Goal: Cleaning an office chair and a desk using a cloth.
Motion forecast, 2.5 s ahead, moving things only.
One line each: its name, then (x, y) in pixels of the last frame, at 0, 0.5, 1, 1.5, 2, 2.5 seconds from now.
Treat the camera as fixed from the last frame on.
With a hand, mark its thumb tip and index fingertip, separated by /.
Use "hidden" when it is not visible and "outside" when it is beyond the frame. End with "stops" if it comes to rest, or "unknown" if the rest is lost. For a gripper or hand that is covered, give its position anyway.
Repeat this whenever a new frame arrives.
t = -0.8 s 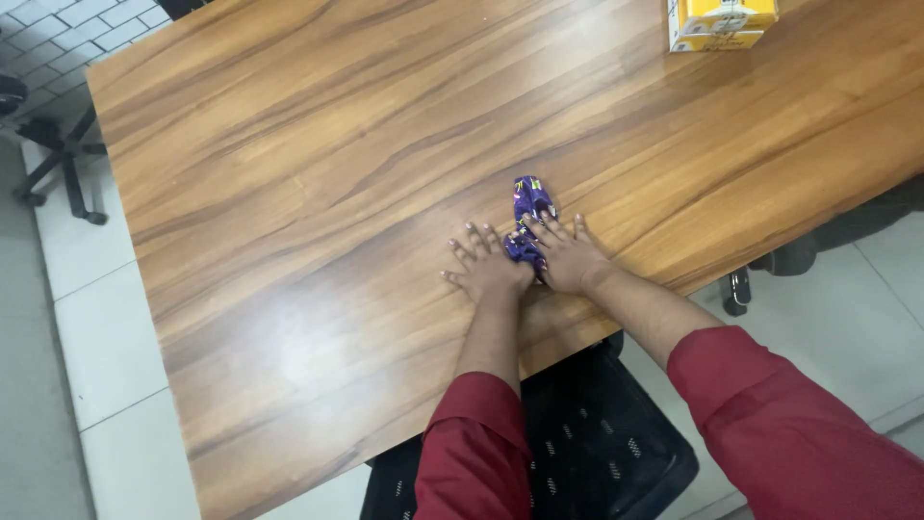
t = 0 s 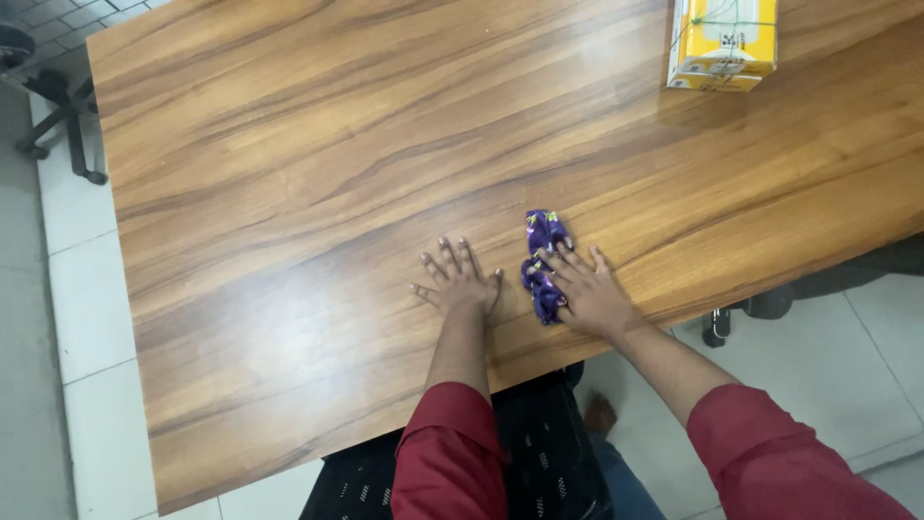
purple patterned cloth: (546, 264) (545, 218) (539, 235) (550, 182) (538, 136) (482, 174)
left hand: (503, 268)/(463, 237) (521, 233)/(492, 211) (499, 226)/(486, 210) (498, 211)/(488, 205) (498, 188)/(468, 165) (465, 182)/(446, 175)
right hand: (559, 307)/(539, 268) (544, 258)/(540, 224) (561, 270)/(528, 238) (549, 224)/(546, 187) (527, 171)/(533, 138) (512, 191)/(474, 179)

